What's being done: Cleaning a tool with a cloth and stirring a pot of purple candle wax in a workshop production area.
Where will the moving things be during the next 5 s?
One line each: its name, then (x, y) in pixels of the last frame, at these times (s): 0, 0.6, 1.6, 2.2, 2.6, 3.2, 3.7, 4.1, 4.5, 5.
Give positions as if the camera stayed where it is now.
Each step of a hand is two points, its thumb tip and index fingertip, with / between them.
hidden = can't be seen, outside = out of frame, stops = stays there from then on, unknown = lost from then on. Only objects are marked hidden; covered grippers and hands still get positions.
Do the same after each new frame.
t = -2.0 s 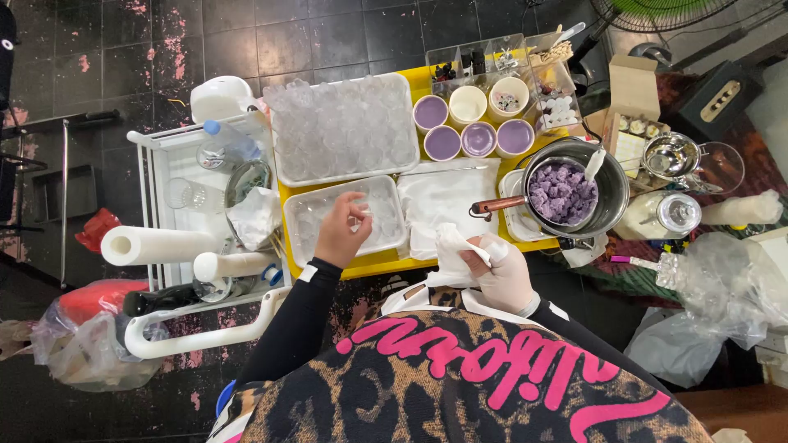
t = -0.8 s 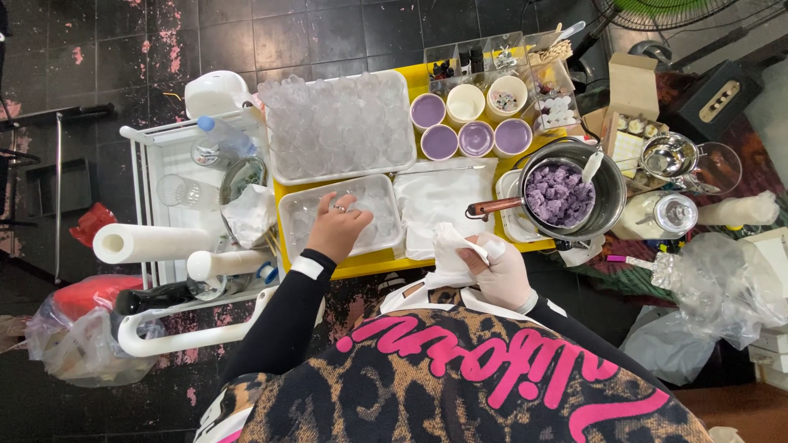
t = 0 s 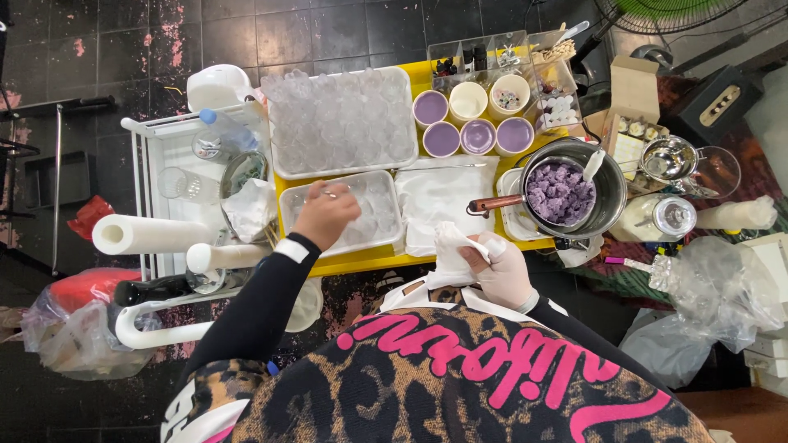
white wiping cloth: (454, 253) (449, 250) (439, 246) (400, 233) (413, 246) (397, 255) (378, 250) (389, 272) (400, 272) (397, 273)
small clear candle cup: hidden hidden (331, 222) (379, 232) (392, 250) (375, 253) (369, 255) (373, 255) (374, 261) (374, 254)
left hand: (348, 214)/(351, 218) (347, 221)/(350, 222) (346, 218)/(342, 219) (387, 246)/(388, 246) (394, 269)/(392, 262) (350, 232)/(371, 231) (353, 228)/(367, 221) (355, 234)/(364, 230) (347, 251)/(345, 239) (359, 236)/(358, 224)
right hand: (460, 250)/(464, 249) (455, 243)/(457, 244) (446, 240)/(448, 242) (416, 222)/(388, 226) (400, 243)/(391, 237) (393, 269)/(386, 257) (396, 283)/(372, 265) (407, 300)/(368, 288) (411, 282)/(386, 259) (419, 284)/(379, 263)

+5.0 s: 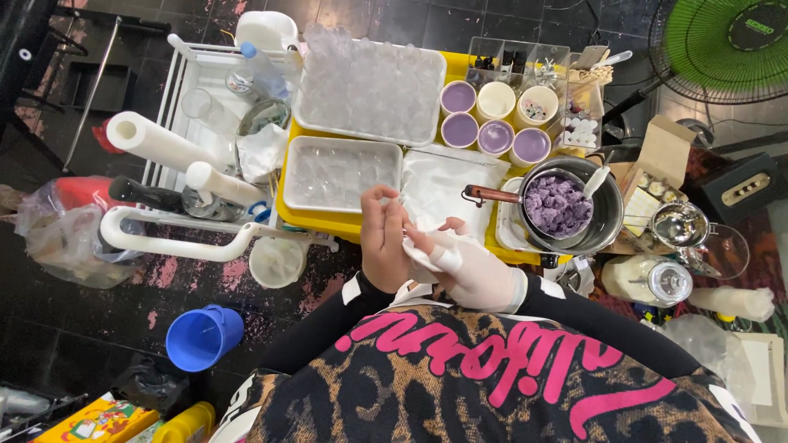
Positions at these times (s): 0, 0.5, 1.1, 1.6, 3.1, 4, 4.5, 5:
white wiping cloth: (419, 252) (411, 247) (423, 251) (419, 236) (506, 266) (492, 268) (473, 262) (453, 250)
small clear candle cup: (401, 228) (396, 220) (405, 220) (404, 209) (373, 204) (351, 191) hidden hidden
left hand: (392, 207)/(394, 195) (388, 198)/(392, 188) (395, 213)/(390, 197) (394, 187)/(403, 186) (393, 211)/(374, 205) (364, 194)/(361, 189) (362, 194)/(359, 192) (340, 175)/(335, 173)
right hand: (434, 269)/(407, 236) (425, 261)/(394, 250) (439, 237)/(417, 200) (412, 245)/(404, 199) (562, 263)/(503, 244) (534, 259)/(489, 243) (499, 256)/(474, 241) (464, 260)/(459, 245)

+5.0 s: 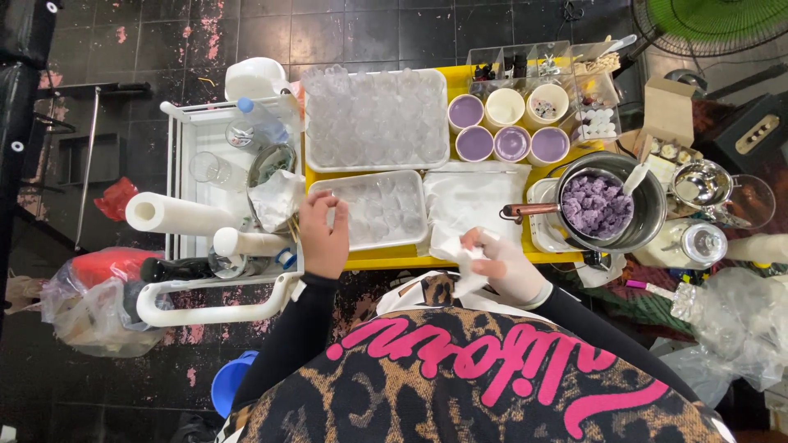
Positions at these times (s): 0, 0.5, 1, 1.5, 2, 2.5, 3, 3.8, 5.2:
white wiping cloth: (463, 258) (425, 229) (441, 228) (432, 243) (447, 245) (449, 252) (443, 261) (437, 253) (426, 245)
small clear candle cup: (331, 215) (409, 239) (416, 240) (416, 235) (427, 234) (431, 235) (424, 245) (417, 242) (328, 222)
left hand: (340, 205)/(335, 203) (401, 230)/(411, 232) (413, 248)/(407, 246) (413, 227)/(437, 214) (429, 240)/(437, 216) (425, 244)/(436, 230) (423, 259)/(433, 241) (419, 253)/(421, 227) (340, 217)/(335, 217)
right hand: (475, 267)/(468, 252) (435, 241)/(421, 233) (450, 252)/(452, 236) (444, 256)/(430, 241) (450, 256)/(446, 231) (462, 238)/(448, 221) (445, 260)/(438, 250) stops

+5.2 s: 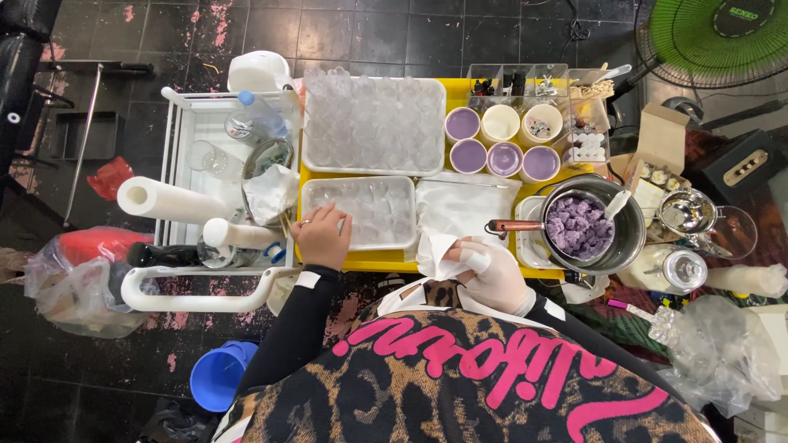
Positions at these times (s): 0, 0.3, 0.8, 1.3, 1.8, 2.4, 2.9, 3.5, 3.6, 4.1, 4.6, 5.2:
white wiping cloth: (438, 255) (440, 258) (440, 259) (440, 260) (435, 253) (437, 217) (460, 226) (493, 233) (487, 244) (444, 254) (479, 233) (439, 239)
small clear candle cup: hidden hidden hidden (321, 222) (330, 217) (412, 218) (424, 237) (417, 239) (418, 238) (419, 233) (416, 231) (425, 236)
left hand: (349, 219)/(344, 219) (351, 219)/(348, 220) (353, 220)/(351, 216) (340, 225)/(338, 223) (338, 208)/(337, 209) (420, 237)/(416, 241) (438, 249)/(419, 221) (399, 252)/(413, 227) (405, 251)/(415, 228) (425, 255)/(424, 230) (403, 245)/(413, 216) (430, 250)/(426, 225)
right hand: (455, 271)/(448, 258) (457, 273)/(449, 258) (457, 273)/(448, 259) (455, 273)/(447, 260) (448, 266)/(437, 251) (430, 233)/(417, 208) (444, 227)/(443, 223) (489, 252)/(481, 227) (480, 262)/(489, 256) (443, 275)/(440, 255) (500, 235)/(493, 225) (453, 256)/(435, 229)

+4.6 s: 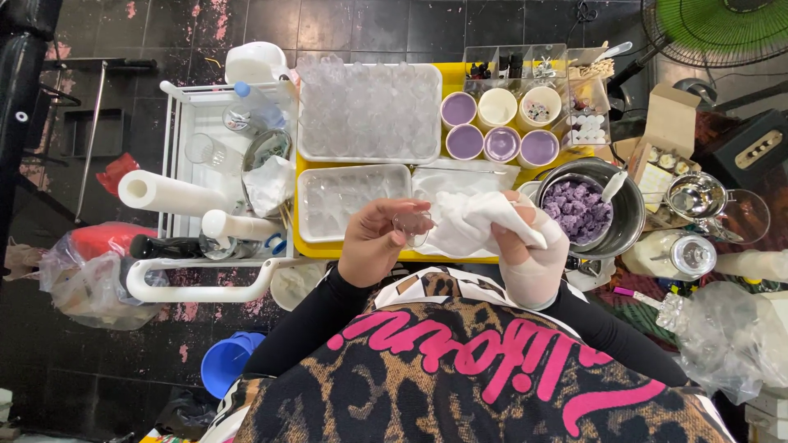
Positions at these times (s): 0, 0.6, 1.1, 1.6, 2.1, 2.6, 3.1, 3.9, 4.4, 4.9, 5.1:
white wiping cloth: (477, 223) (436, 229) (439, 244) (433, 242) (452, 233) (448, 242) (462, 244) (466, 247) (466, 248) (436, 219) (429, 221)
small clear candle cup: (412, 223) (421, 227) (422, 224) (415, 226) (417, 225) (419, 238) (323, 218) (313, 213) hidden hidden hidden
small clear candle cup: hidden hidden hidden hidden hidden hidden hidden hidden (307, 211) (393, 210) (414, 201)
left hand: (400, 237)/(409, 208) (428, 241)/(422, 216) (427, 234)/(425, 215) (419, 237)/(421, 216) (420, 236)/(421, 214) (418, 239)/(427, 230) (339, 208)/(329, 208) (325, 209)/(317, 204) (316, 203)/(312, 203) (373, 194)/(387, 196) (400, 195)/(417, 182)
right hand: (497, 224)/(490, 215) (451, 247)/(432, 220) (450, 228)/(431, 221) (453, 245)/(423, 222) (459, 241)/(444, 230) (455, 253)/(449, 247) (465, 248)/(453, 241) (466, 255)/(454, 241) (465, 258)/(454, 241) (438, 241)/(438, 232) (438, 237)/(424, 205)

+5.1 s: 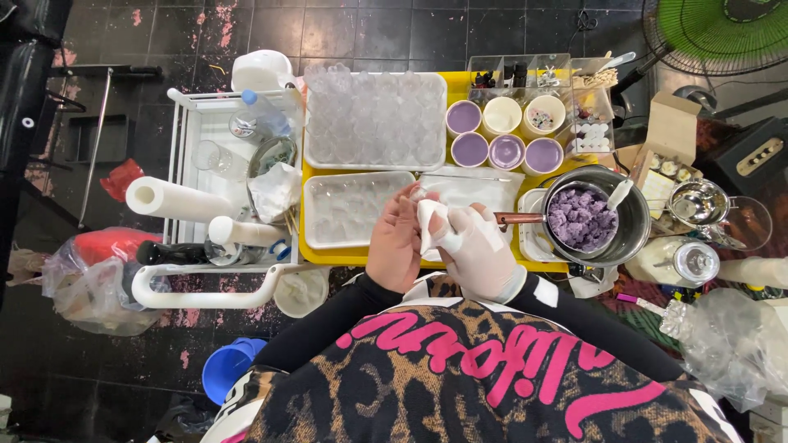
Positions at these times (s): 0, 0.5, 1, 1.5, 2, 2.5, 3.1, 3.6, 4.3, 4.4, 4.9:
white wiping cloth: (431, 226) (427, 246) (450, 248) (453, 241) (463, 267) (469, 263) (457, 249) (466, 257) stops
small clear candle cup: (416, 207) (409, 210) (422, 231) (434, 231) (444, 256) (445, 253) (439, 236) (383, 233) (314, 219) (314, 221) hidden
left hand: (402, 201)/(419, 187) (414, 208)/(401, 181) (425, 244)/(402, 178) (434, 239)/(439, 219) (444, 268)/(444, 248) (449, 271)/(430, 238) (436, 244)/(424, 221) (379, 237)/(392, 221) (326, 210)/(317, 212) (326, 212)/(317, 214) (317, 229)/(308, 220)
right hand: (440, 242)/(426, 210) (436, 270)/(423, 239) (447, 269)/(438, 239) (465, 246)/(445, 228) (455, 264)/(449, 267) (464, 253)/(463, 270) (462, 257)/(446, 242) (468, 264)/(460, 261) (467, 259)/(459, 256) (470, 259)/(467, 261) (464, 259)/(459, 256)

